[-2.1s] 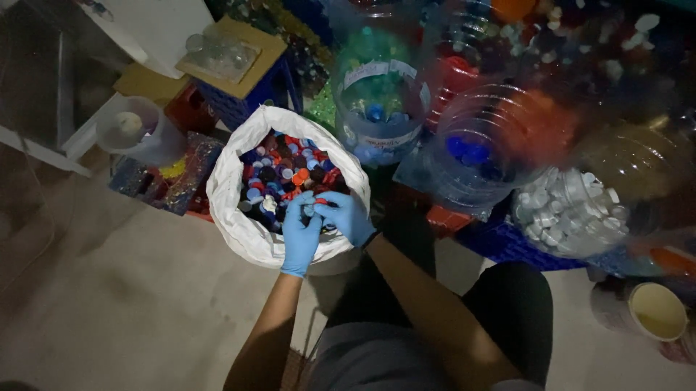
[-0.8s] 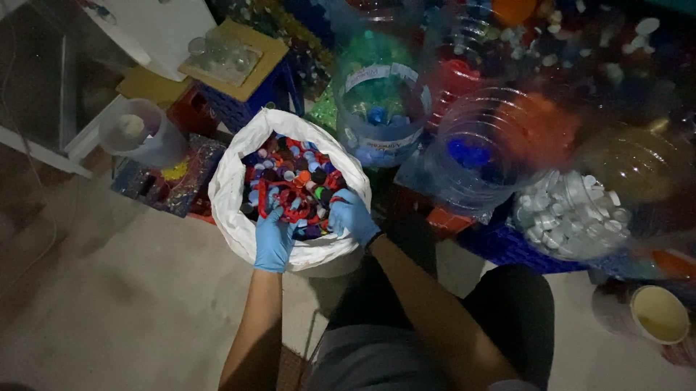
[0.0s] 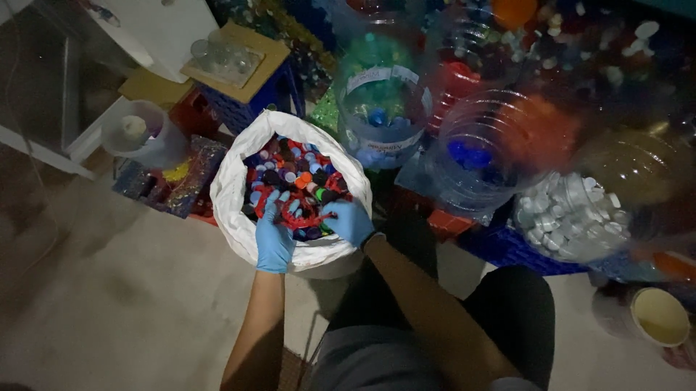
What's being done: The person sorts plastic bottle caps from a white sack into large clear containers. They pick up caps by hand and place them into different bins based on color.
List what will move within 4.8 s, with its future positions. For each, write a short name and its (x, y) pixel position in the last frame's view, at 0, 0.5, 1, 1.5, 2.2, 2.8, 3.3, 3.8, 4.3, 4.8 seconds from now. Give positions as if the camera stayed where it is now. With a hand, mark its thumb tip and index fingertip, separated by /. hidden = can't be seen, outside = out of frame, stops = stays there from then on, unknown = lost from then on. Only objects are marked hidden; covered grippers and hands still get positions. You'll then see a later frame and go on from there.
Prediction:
left hand: (275, 200)/(275, 193) (274, 197)/(274, 191) (266, 195)/(266, 190) (263, 194)/(263, 189) (273, 192)/(270, 187) (283, 197)/(292, 193) (290, 197)/(296, 195) (286, 206)/(292, 203) stops
right hand: (324, 216)/(324, 214) (330, 197)/(329, 192) (320, 205)/(313, 208) (313, 222)/(318, 220) (321, 210)/(320, 205) (304, 216)/(306, 206) (303, 212)/(299, 198) (332, 179)/(327, 171) (320, 183)/(328, 182) (323, 192)/(331, 194)

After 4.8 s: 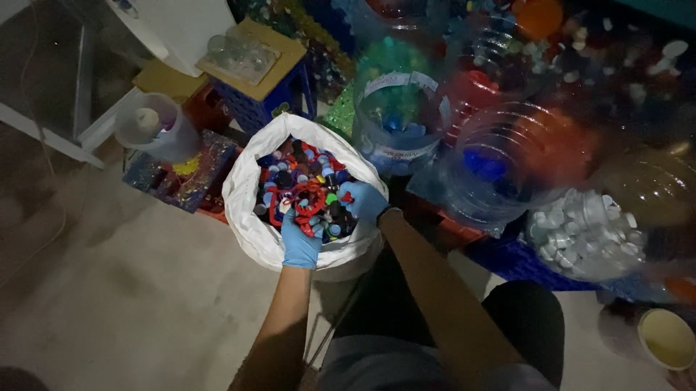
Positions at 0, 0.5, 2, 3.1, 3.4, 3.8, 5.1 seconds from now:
left hand: (295, 208)/(306, 204) (295, 209)/(305, 205) (298, 196)/(305, 200) (295, 203)/(302, 202) (295, 203)/(301, 203) (295, 204)/(301, 203) (306, 197)/(314, 197)
right hand: (336, 195)/(344, 198) (341, 195)/(349, 199) (302, 221)/(298, 218) (332, 198)/(334, 192) (332, 201)/(334, 191) (335, 204)/(342, 200) (327, 192)/(328, 192)

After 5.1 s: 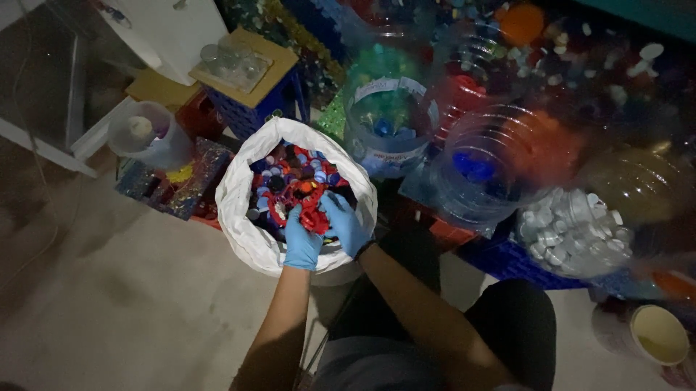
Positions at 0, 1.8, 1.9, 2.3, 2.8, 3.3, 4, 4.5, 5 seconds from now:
bunch of red plastic caps and rings: (310, 212) (371, 118) (390, 98) (410, 80) (410, 80) hidden hidden hidden hidden
bunch of light blue bottle caps: hidden (308, 189) (308, 189) (308, 189) (308, 189) (308, 189) (322, 199) stops
left hand: (299, 203)/(307, 202) (303, 234)/(285, 208) (295, 243)/(278, 217) (292, 282)/(302, 261) (291, 278)/(281, 256) (297, 253)/(288, 229) (318, 212)/(315, 201) (324, 215)/(316, 193) (316, 207)/(317, 197)
right hand: (319, 196)/(321, 196) (385, 113)/(385, 106) (400, 108)/(404, 91) (450, 44)/(447, 53) (487, 20)/(453, 31) (432, 80)/(430, 58) (318, 212)/(316, 191) (330, 200)/(326, 190) (329, 199)/(320, 194)

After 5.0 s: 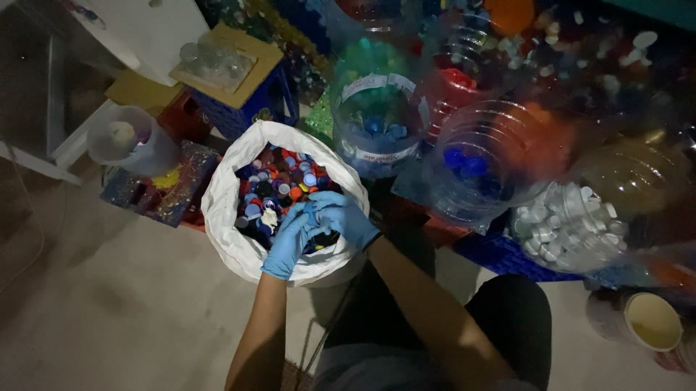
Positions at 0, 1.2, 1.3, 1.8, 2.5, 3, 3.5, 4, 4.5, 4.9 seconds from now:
bunch of light blue bottle caps: (311, 215) (308, 208) (311, 208) (341, 200) (341, 206) (342, 207) (336, 213) (336, 207) (329, 201) (330, 203)
left hand: (309, 214)/(309, 203) (296, 208)/(300, 202) (302, 207)/(302, 197) (292, 210)/(287, 199) (310, 188)/(307, 170) (313, 189)/(305, 195) (321, 203)/(324, 187) (314, 219)/(311, 212) (312, 216)/(308, 216) (313, 205)/(314, 200)
right hand: (321, 205)/(311, 200) (326, 201)/(324, 186) (320, 197)/(321, 186) (338, 191)/(336, 184) (337, 195)/(333, 184) (337, 189)/(332, 191) (328, 194)/(325, 200) (332, 191)/(325, 189) (335, 188)/(328, 198) (328, 195)/(323, 200)

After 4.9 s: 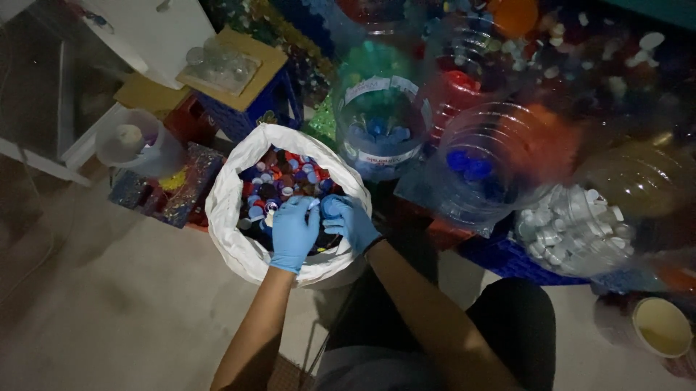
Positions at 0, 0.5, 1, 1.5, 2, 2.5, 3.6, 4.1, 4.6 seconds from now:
left hand: (317, 207)/(318, 203) (325, 210)/(327, 202) (326, 217)/(325, 212) (260, 204)/(258, 200) (271, 199)/(271, 206) (313, 203)/(310, 199) (283, 213)/(276, 211) (321, 250)/(316, 241) (320, 247)/(314, 240)
right hand: (331, 198)/(327, 203) (331, 205)/(329, 204) (332, 200)/(332, 200) (329, 196)/(330, 195) (336, 192)/(334, 194) (325, 193)/(324, 195) (317, 206)/(321, 201) (327, 202)/(330, 197) (325, 205)/(326, 199)

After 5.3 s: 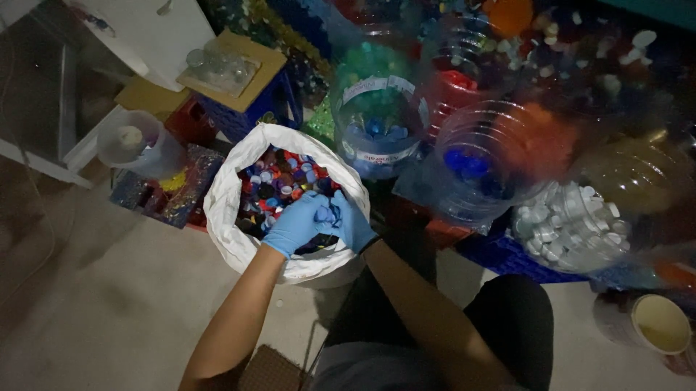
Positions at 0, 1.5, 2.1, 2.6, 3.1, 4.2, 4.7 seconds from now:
bunch of light blue bottle caps: (327, 215) (323, 224) (327, 220) (327, 218) (330, 216) (396, 110) (375, 119)
left hand: (325, 223)/(328, 206) (268, 195)/(267, 193) (272, 205)/(270, 202) (295, 198)/(288, 191) (327, 208)/(329, 202) (290, 226)/(288, 209) (313, 246)/(301, 223)
right hand: (332, 189)/(324, 196) (323, 208)/(312, 205) (325, 207)/(321, 202) (325, 206)/(322, 201) (333, 186)/(325, 199) (427, 77)/(394, 72) (416, 82)/(397, 75)

